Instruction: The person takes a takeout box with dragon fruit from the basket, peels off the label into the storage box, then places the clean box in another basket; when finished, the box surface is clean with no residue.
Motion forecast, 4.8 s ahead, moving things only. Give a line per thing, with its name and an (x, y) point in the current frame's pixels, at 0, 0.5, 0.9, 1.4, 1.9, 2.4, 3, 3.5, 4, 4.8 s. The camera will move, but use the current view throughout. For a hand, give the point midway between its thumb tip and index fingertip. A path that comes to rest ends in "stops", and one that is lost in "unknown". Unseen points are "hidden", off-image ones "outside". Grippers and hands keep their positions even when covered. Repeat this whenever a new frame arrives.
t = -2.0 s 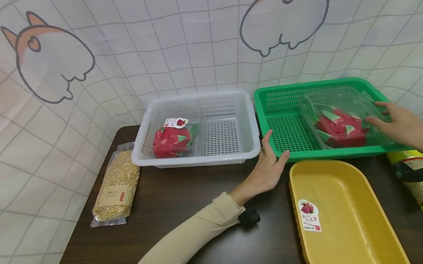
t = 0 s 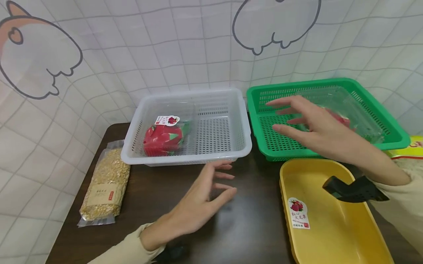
clear plastic takeout box with dragon fruit: (167, 130) (167, 130) (167, 130) (167, 130) (167, 130) (166, 128) (165, 127) (166, 128) (166, 128) (170, 122)
white dragon fruit label sticker: (167, 120) (167, 120) (167, 120) (167, 120) (167, 120) (162, 116) (160, 116) (162, 116) (163, 117) (168, 106)
left hand: (232, 174) (144, 153) (136, 145) (141, 144) stops
right hand: (269, 117) (220, 135) (203, 132) (195, 132) (193, 129) (190, 121) (186, 116) (182, 117) (183, 119) (193, 111)

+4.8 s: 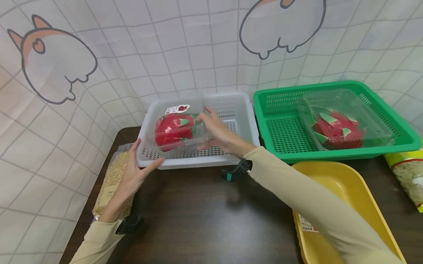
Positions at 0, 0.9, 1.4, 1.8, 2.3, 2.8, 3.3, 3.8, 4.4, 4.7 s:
clear plastic takeout box with dragon fruit: (180, 125) (203, 147) (226, 196) (231, 207) (230, 210) (231, 215) (226, 210) (228, 213) (231, 204) (231, 200)
white dragon fruit label sticker: (177, 109) (195, 127) (220, 181) (225, 198) (222, 205) (222, 208) (218, 198) (221, 203) (224, 194) (225, 190)
left hand: (151, 147) (150, 149) (149, 149) (145, 152) (187, 176) (192, 175) (185, 176) (183, 185) (190, 181) (189, 180)
right hand: (201, 114) (234, 126) (255, 159) (256, 169) (253, 173) (253, 175) (266, 165) (259, 179) (259, 171) (258, 168)

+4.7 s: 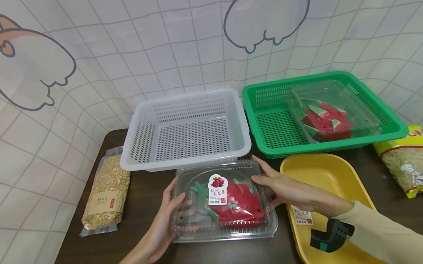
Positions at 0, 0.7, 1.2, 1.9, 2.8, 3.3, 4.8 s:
left hand: (180, 182) (182, 180) (182, 180) (176, 181) (201, 189) (204, 189) (205, 189)
right hand: (250, 165) (249, 161) (248, 160) (249, 161) (251, 163) (249, 177) (211, 174)

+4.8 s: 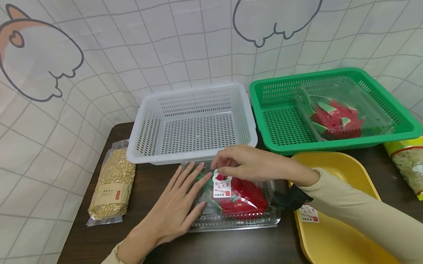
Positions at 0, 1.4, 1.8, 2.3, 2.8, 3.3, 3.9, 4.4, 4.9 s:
white dragon fruit label sticker: (222, 185) (223, 196) (265, 201) (334, 199) (333, 199) (334, 200) (335, 198) stops
right hand: (216, 170) (222, 191) (265, 190) (320, 184) (323, 187) (320, 186) (317, 184) (318, 179) (307, 182)

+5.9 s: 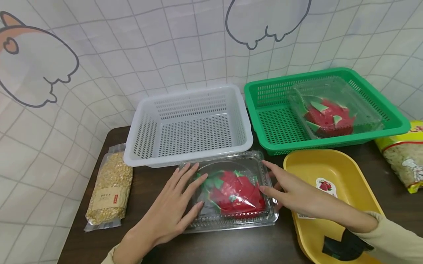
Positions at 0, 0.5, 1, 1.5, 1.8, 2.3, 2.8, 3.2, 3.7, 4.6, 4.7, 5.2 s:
clear plastic takeout box with dragon fruit: (226, 191) (226, 191) (225, 192) (226, 194) (228, 203) (222, 198) (214, 175) (221, 183) (231, 196) (251, 200) (258, 196) (312, 110)
left hand: (205, 185) (181, 182) (181, 174) (184, 175) (185, 179) (171, 167) (159, 154) (166, 156) (180, 159) (204, 155) (205, 154) (221, 159)
right hand: (258, 173) (259, 174) (259, 175) (260, 177) (264, 185) (267, 184) (267, 160) (257, 154) (251, 170) (256, 160) (265, 152) (336, 92)

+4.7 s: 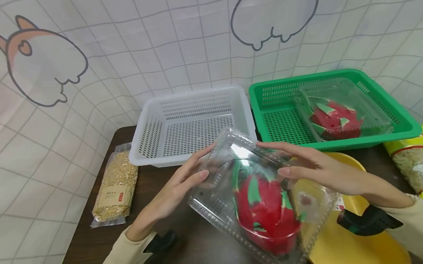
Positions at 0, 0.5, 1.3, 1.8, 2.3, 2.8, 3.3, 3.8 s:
clear plastic takeout box with dragon fruit: (262, 198) (318, 112) (307, 93) (300, 100) (301, 103) (300, 106) (298, 106) (292, 111)
left hand: (209, 155) (225, 160) (271, 142) (271, 133) stops
right hand: (270, 154) (344, 94) (333, 80) (324, 84) (321, 86) (314, 84) (314, 86) (311, 98)

